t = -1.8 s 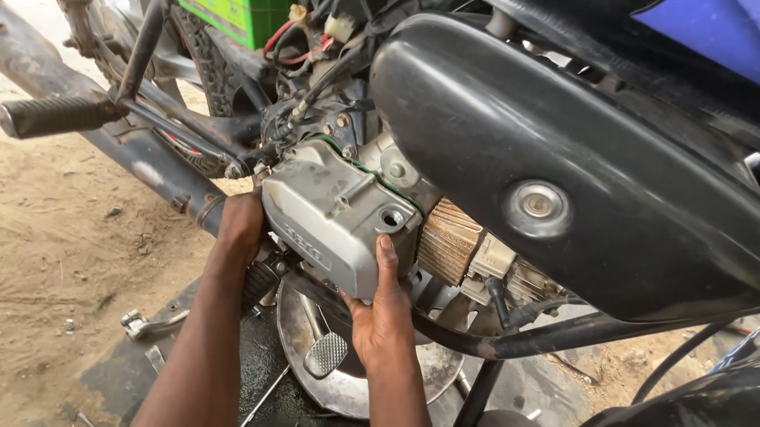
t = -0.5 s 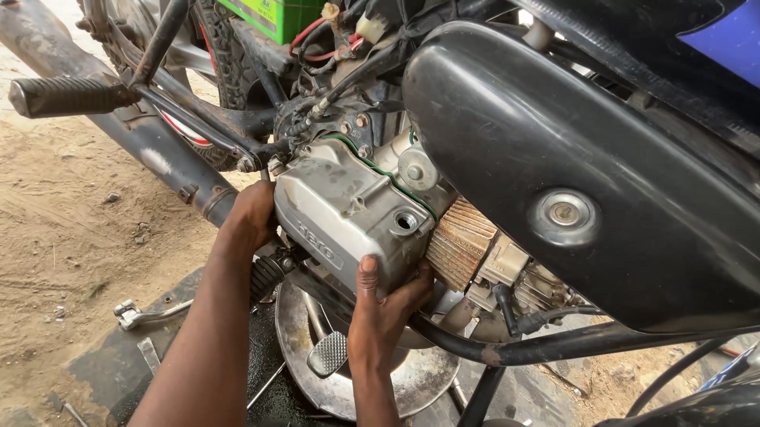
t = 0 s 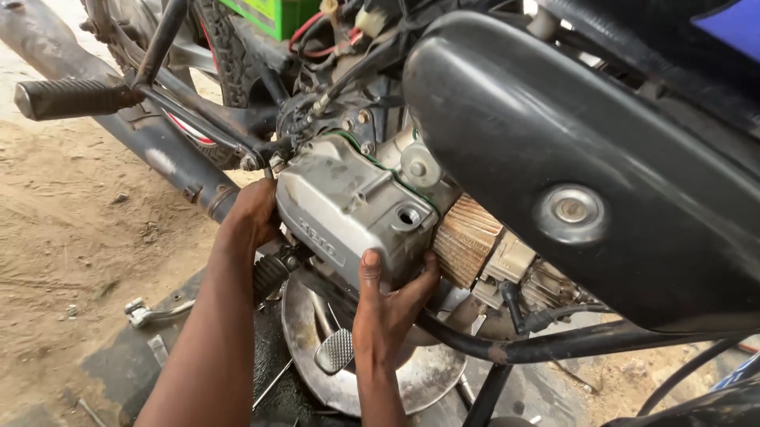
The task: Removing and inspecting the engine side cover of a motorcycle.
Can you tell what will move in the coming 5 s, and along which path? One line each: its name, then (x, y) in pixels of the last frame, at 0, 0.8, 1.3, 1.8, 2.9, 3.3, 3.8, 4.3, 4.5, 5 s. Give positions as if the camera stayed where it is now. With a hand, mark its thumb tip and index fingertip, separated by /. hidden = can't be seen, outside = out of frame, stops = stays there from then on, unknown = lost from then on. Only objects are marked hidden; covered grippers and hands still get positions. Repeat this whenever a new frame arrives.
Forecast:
silver Hero engine side cover: (353, 216) (354, 206) (355, 208) (352, 212) (351, 215) (349, 221) (350, 226) (354, 232) stops
left hand: (289, 186)/(298, 187) (279, 175)/(296, 178) (277, 183)/(294, 186) (281, 185)/(294, 188) (274, 186)/(291, 185) (280, 170)/(300, 179) (291, 173)/(305, 192) stops
right hand: (369, 255)/(432, 256) (362, 261)/(434, 259) (349, 262)/(433, 257) (347, 267)/(433, 259) (349, 265)/(438, 258) (346, 266)/(432, 262) (352, 265)/(435, 258) (356, 276)/(441, 259) (360, 276)/(440, 259) (364, 276)/(441, 260)

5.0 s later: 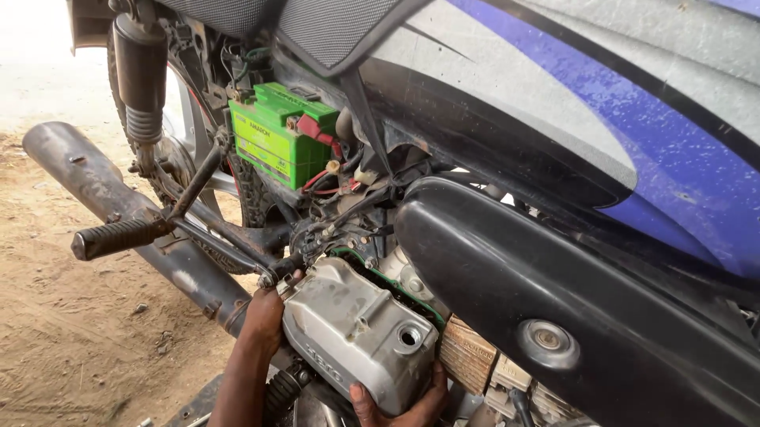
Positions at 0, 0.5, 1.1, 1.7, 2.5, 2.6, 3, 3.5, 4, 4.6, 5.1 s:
silver Hero engine side cover: (357, 333) (358, 329) (360, 330) (366, 327) (361, 327) (362, 327) (362, 327) (358, 329) (358, 324) (353, 325) (347, 320)
left hand: (296, 273)/(302, 275) (288, 291)/(305, 292) (285, 282)/(300, 282) (297, 282)/(313, 273) (290, 292)/(306, 297) (289, 292)/(305, 298) (291, 287)/(306, 286) (296, 296)/(320, 299) (287, 291)/(307, 293) (286, 284)/(306, 285) (288, 274)/(313, 276)
right hand: (365, 381)/(440, 358) (361, 370)/(442, 357) (367, 373)/(447, 358) (355, 370)/(437, 352) (363, 368)/(444, 359) (362, 371)/(444, 360) (358, 372)/(443, 359) (358, 372)/(444, 357) (357, 371)/(441, 357) (358, 376)/(440, 359) (445, 369)/(434, 358)

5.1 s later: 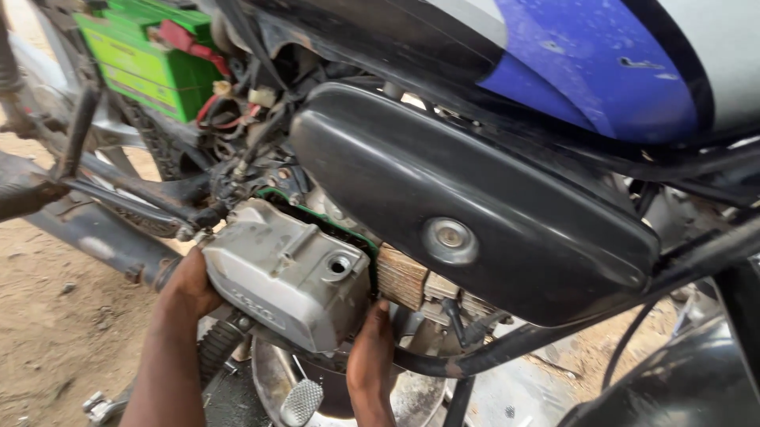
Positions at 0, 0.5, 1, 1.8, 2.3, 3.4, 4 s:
silver Hero engine side cover: (286, 274) (282, 276) (282, 274) (278, 268) (275, 268) (271, 266) (268, 263)
right hand: (390, 304)/(383, 297) (379, 299)/(370, 296) (376, 303)/(367, 295) (373, 300)/(362, 292) (371, 300)/(353, 301) (367, 290)/(347, 295) (365, 287)/(350, 277)

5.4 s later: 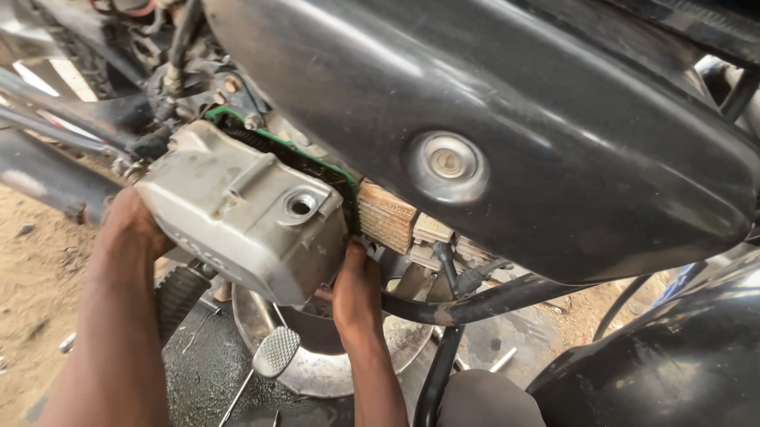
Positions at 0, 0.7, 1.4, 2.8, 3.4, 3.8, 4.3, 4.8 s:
silver Hero engine side cover: (243, 212) (258, 204) (275, 201) (269, 176) (279, 189) stops
left hand: (187, 162)/(201, 168) (184, 172)/(211, 169) (169, 175)/(195, 168) (137, 191)/(144, 206) outside outside (179, 304)/(186, 301) (217, 238)/(219, 247)
right hand: (358, 236)/(340, 231) (366, 229)/(348, 226) (359, 230)/(333, 231) (270, 232)/(331, 216) (208, 276)/(238, 268) (220, 264)/(227, 268) (245, 265)/(240, 266) (261, 272)/(249, 265)

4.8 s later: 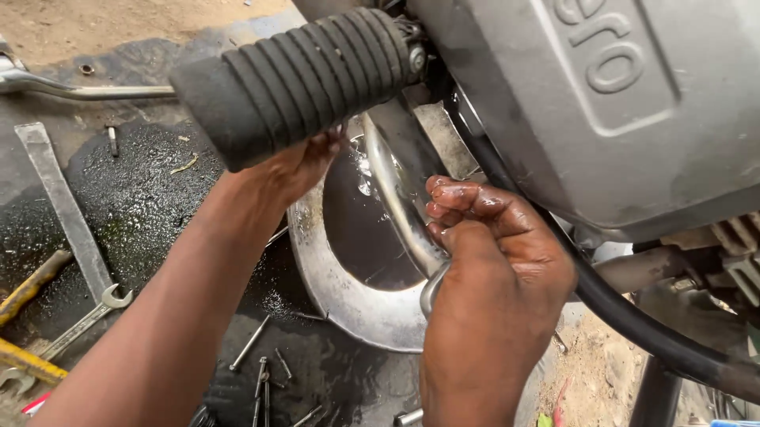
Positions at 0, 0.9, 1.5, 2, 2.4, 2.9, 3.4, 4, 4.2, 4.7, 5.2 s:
silver Hero engine side cover: (617, 95) (617, 95) (617, 95) (617, 95) (617, 95) (617, 95) (617, 95) (617, 95) (617, 95) (566, 49) (591, 104)
left hand: (316, 84)/(315, 101) (328, 130)/(335, 154) (294, 34)/(307, 53) (343, 129)/(356, 139) (298, 102)/(300, 125) (341, 45)/(349, 53) (311, 106)/(310, 119) (318, 114)/(318, 140) (348, 140)/(352, 176) (38, 281)/(21, 259) outside
right hand: (458, 221)/(442, 191) (453, 212)/(445, 178) (452, 198)/(460, 166) (456, 190)/(464, 158) (452, 187)/(459, 158) (446, 193)/(457, 163) (448, 195)/(459, 161) (457, 194)/(464, 163) (463, 193)/(468, 162) (602, 250)/(717, 253) unknown

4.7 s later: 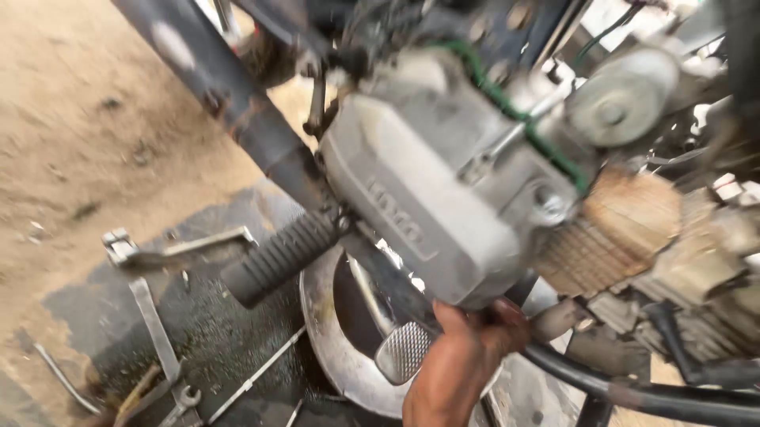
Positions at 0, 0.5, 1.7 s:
silver Hero engine side cover: (439, 184) (446, 220) (420, 216)
left hand: (157, 376)/(145, 364) (343, 129)/(353, 167) (356, 139)/(381, 145)
right hand: (443, 303)/(519, 292) (534, 357)/(575, 296) (572, 339)/(595, 308)

